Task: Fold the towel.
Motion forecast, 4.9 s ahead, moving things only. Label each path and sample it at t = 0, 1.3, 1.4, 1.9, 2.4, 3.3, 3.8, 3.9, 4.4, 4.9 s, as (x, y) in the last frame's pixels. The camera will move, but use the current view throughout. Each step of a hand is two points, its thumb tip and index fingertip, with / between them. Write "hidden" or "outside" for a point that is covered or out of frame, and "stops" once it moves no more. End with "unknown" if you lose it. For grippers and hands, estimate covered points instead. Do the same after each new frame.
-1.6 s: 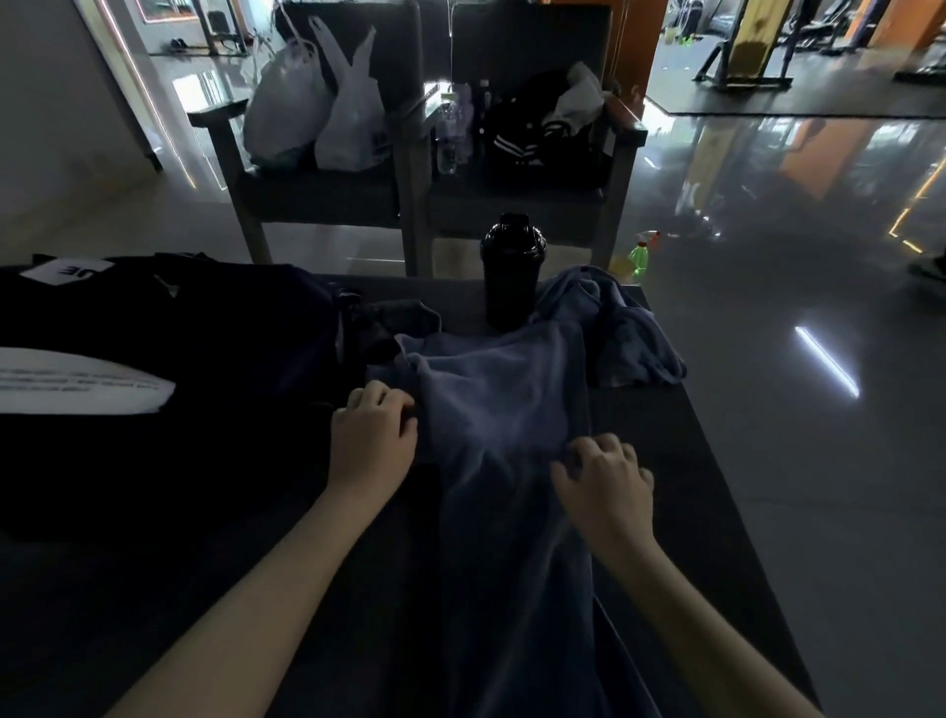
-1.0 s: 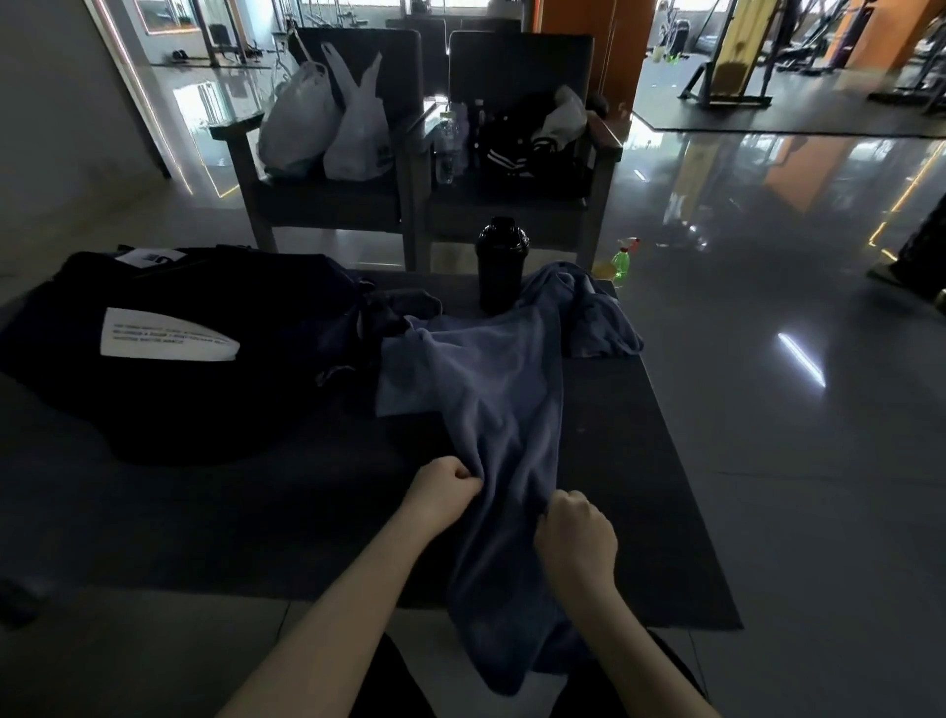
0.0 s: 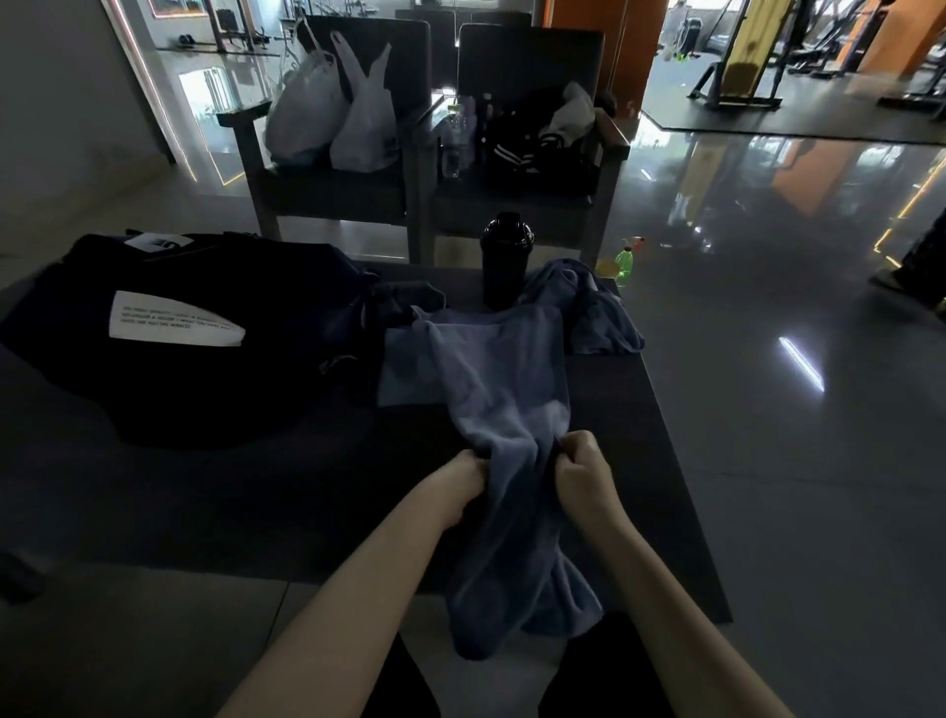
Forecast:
blue towel with Yoga Fitness print: (514, 459) (496, 487) (499, 508) (485, 531) (484, 510) (490, 469) (488, 474) (487, 475) (486, 494) (502, 494)
left hand: (479, 433)/(477, 442) (410, 506)/(384, 502) (419, 560)/(387, 536) (390, 609)/(369, 592) (332, 484)/(342, 460) (334, 532)/(369, 485) (346, 493)/(342, 486) (346, 490)/(346, 488) (345, 486)/(351, 504) (397, 503)/(394, 506)
right hand: (562, 455)/(556, 455) (594, 544)/(601, 501) (576, 562)/(586, 521) (601, 634)/(593, 587) (624, 518)/(622, 509) (592, 572)/(570, 552) (563, 605)/(562, 557) (569, 579)/(563, 557) (635, 524)/(642, 561) (656, 516)/(657, 550)

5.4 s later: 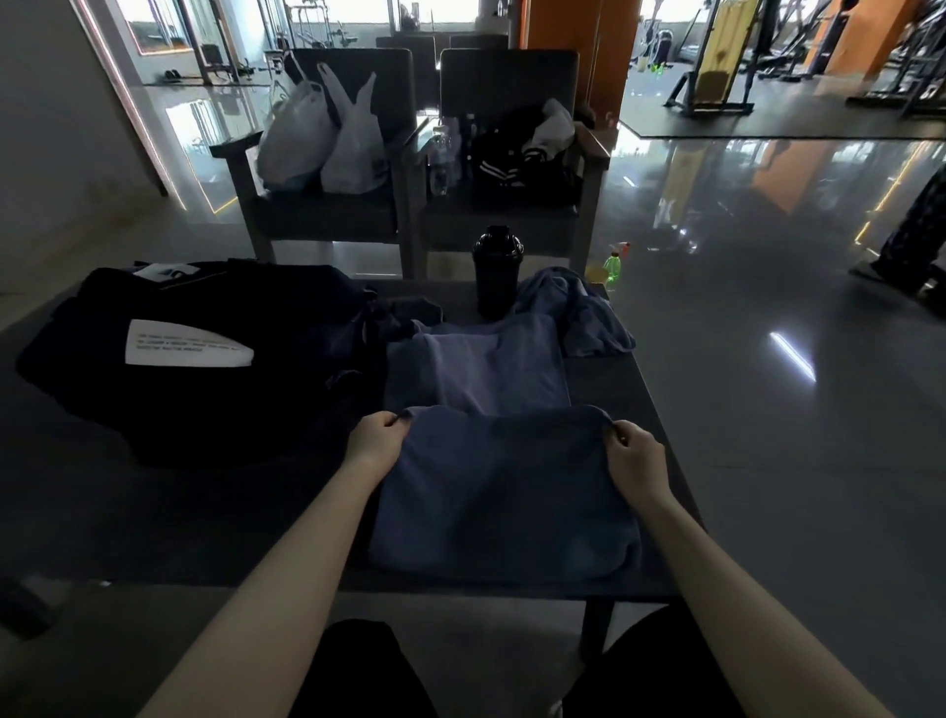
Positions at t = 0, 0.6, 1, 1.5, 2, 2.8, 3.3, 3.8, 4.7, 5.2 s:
blue towel with Yoga Fitness print: (503, 452) (500, 454) (500, 450) (504, 456) (506, 454) (502, 441) (499, 434) (502, 473) stops
left hand: (407, 413)/(406, 439) (438, 449)/(432, 452) (415, 434)/(394, 448) (409, 427)/(404, 441) (428, 378)/(422, 385) (422, 336)/(405, 343) (422, 333)/(425, 327) (427, 431)/(417, 426) (394, 436)/(396, 453) (410, 465)/(400, 462)
right hand: (610, 428)/(602, 450) (587, 483)/(587, 486) (600, 461)/(613, 460) (610, 459)/(619, 457) (566, 395)/(581, 395) (559, 360)/(574, 358) (562, 349)/(562, 346) (570, 419)/(585, 439) (609, 469)/(596, 478) (596, 507)/(587, 473)

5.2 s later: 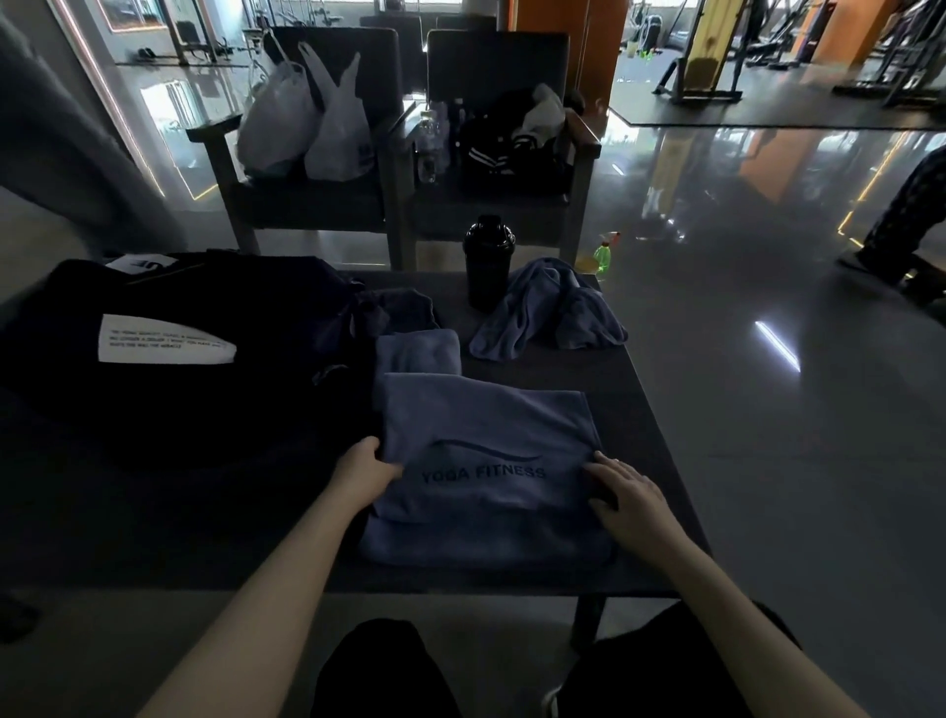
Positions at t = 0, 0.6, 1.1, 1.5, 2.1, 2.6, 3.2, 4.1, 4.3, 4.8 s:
blue towel with Yoga Fitness print: (488, 471) (485, 476) (484, 491) (483, 497) (480, 500) (474, 508) (466, 492) (464, 481) (466, 485) (472, 488)
left hand: (401, 462)/(390, 459) (384, 488)/(358, 491) (372, 503)/(355, 514) (431, 565)/(411, 498) (354, 572)/(391, 527) (361, 511)/(367, 510) (370, 489)/(355, 463) (358, 467)/(345, 476) (354, 470)/(346, 483) (348, 471)/(345, 490)
right hand: (589, 502)/(580, 467) (576, 493)/(584, 457) (622, 552)/(603, 535) (594, 637)/(584, 565) (612, 591)/(595, 556) (611, 502)/(613, 524) (569, 495)/(570, 461) (561, 486)/(576, 492) (557, 496)/(581, 500) (603, 480)/(603, 491)

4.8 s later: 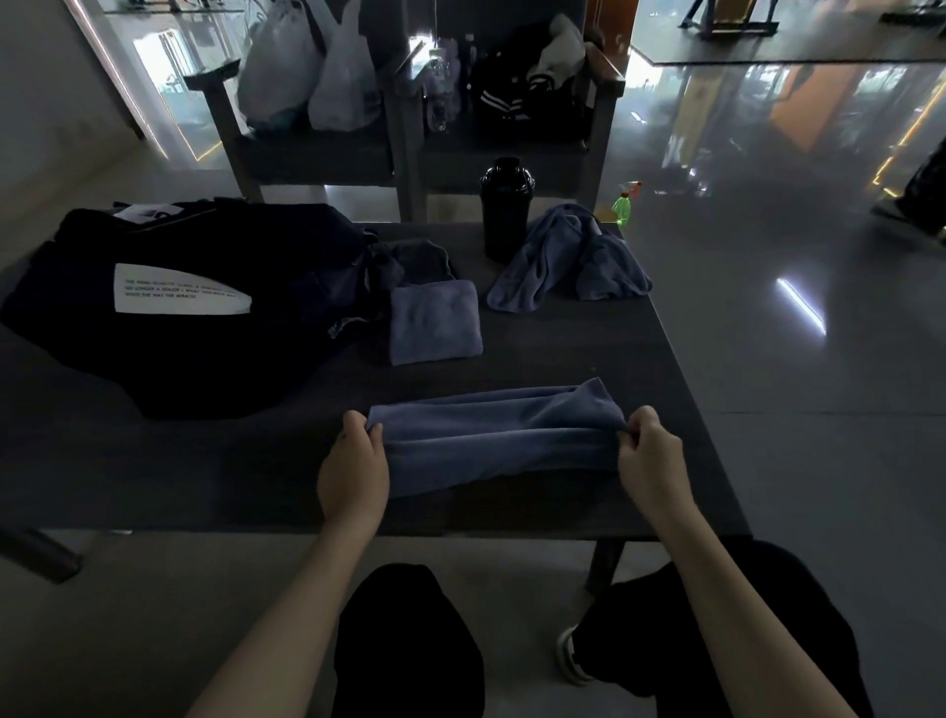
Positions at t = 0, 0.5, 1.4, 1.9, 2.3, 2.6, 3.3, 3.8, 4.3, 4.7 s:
blue towel with Yoga Fitness print: (495, 437) (490, 437) (490, 430) (494, 424) (497, 434) (518, 445) (517, 455) (511, 420) (513, 415) (516, 411)
left hand: (370, 420)/(368, 438) (379, 409)/(371, 432) (438, 416)/(428, 384) (446, 420)/(426, 389) (477, 464)/(443, 427) (468, 488)/(458, 456) (432, 511)/(475, 451) (484, 433)/(484, 438) (481, 410)/(476, 421) (477, 392)/(469, 400)
right hand: (628, 428)/(628, 438) (590, 411)/(595, 422) (537, 406)/(547, 373) (479, 429)/(495, 392) (522, 424)/(513, 387) (546, 499)/(517, 469) (550, 515)/(540, 494) (548, 463)/(558, 461) (551, 403)/(561, 433) (555, 396)/(566, 414)

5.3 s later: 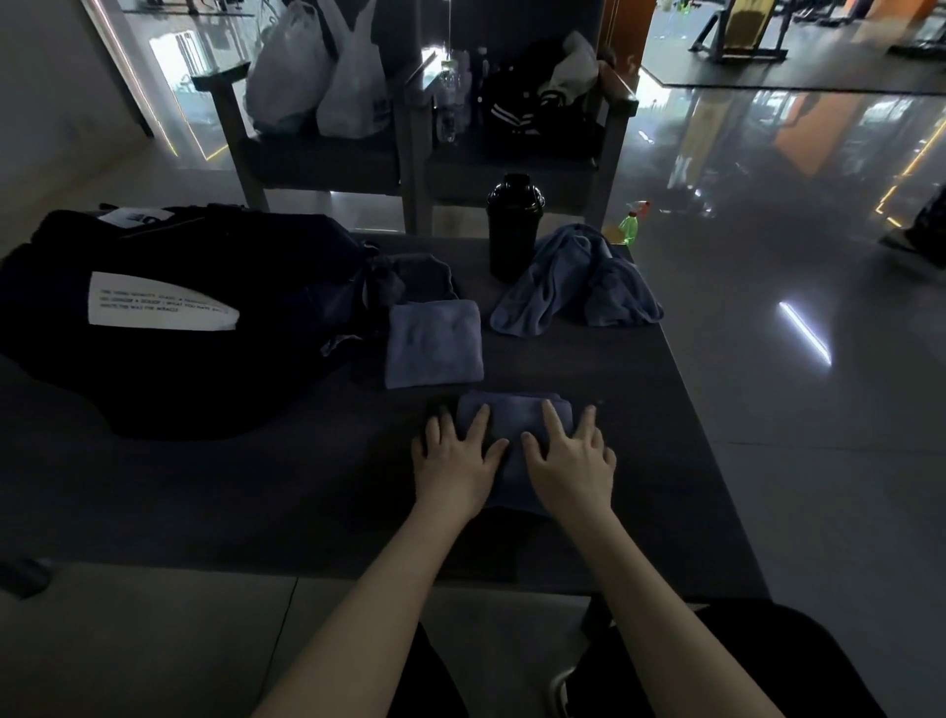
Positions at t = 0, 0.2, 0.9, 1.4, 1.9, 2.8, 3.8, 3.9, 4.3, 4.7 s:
blue towel with Yoga Fitness print: (513, 450) (513, 450) (437, 323) (439, 338) stops
blue towel: (576, 281) (576, 281) (576, 281) (576, 281) (576, 281) (576, 281) (586, 379) (583, 383) (564, 398) (568, 438)
left hand: (498, 436)/(480, 400) (500, 440)/(483, 399) (411, 326)/(394, 279) (424, 320)/(408, 298) (423, 326)/(398, 304) (427, 391)/(386, 360) (540, 494)/(550, 464) (535, 486)/(544, 474) (478, 452)/(474, 457) (439, 462)/(432, 433)
right hand: (528, 431)/(548, 397) (526, 443)/(542, 404) (470, 321)/(465, 283) (457, 327)/(456, 302) (457, 326)/(457, 303) (523, 345)/(523, 335) (578, 502)/(565, 498) (611, 494)/(590, 455) (621, 481)/(610, 484) (581, 498)/(588, 523)

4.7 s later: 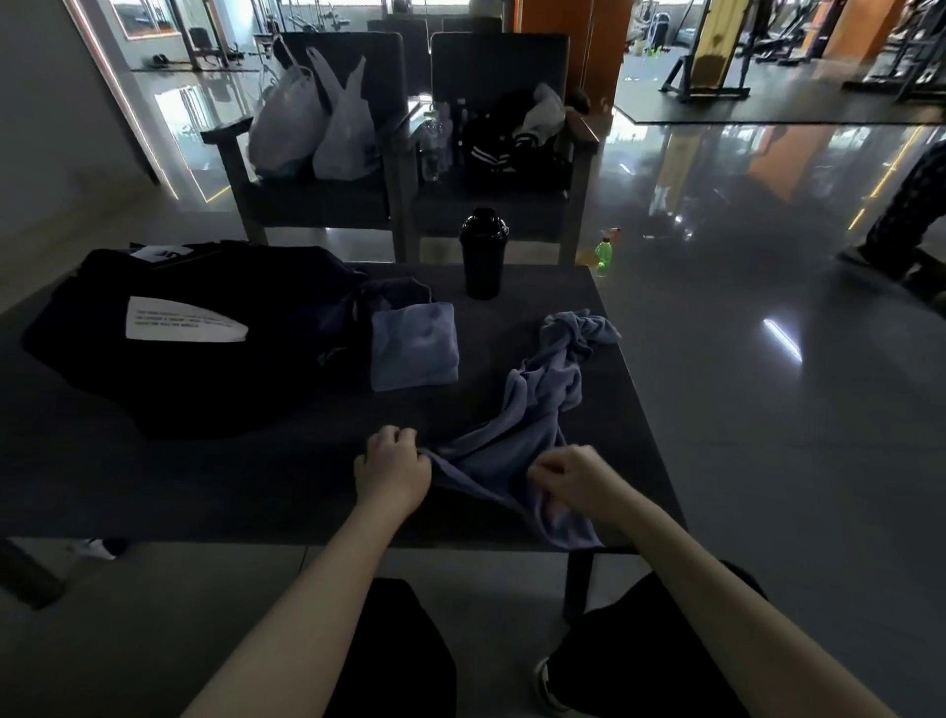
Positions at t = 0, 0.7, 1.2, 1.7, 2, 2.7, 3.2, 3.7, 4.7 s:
blue towel: (529, 426) (532, 448) (551, 488) (542, 478) (549, 447) (555, 370) (563, 373) (562, 368) (549, 389)
left hand: (417, 446)/(412, 424) (437, 442)/(411, 427) (422, 461)/(408, 433) (428, 422)/(414, 433) (436, 358)/(445, 356) (551, 378)/(535, 359) (523, 361)/(522, 343) (558, 379)/(540, 354) (523, 392)/(515, 371)
right hand: (534, 468)/(540, 489) (523, 463)/(560, 445) (482, 438)/(506, 435) (540, 411)/(543, 422) (631, 360)/(630, 367) (583, 372)/(591, 352) (609, 402)/(602, 380) (613, 404)/(619, 369) (539, 403)/(528, 399)

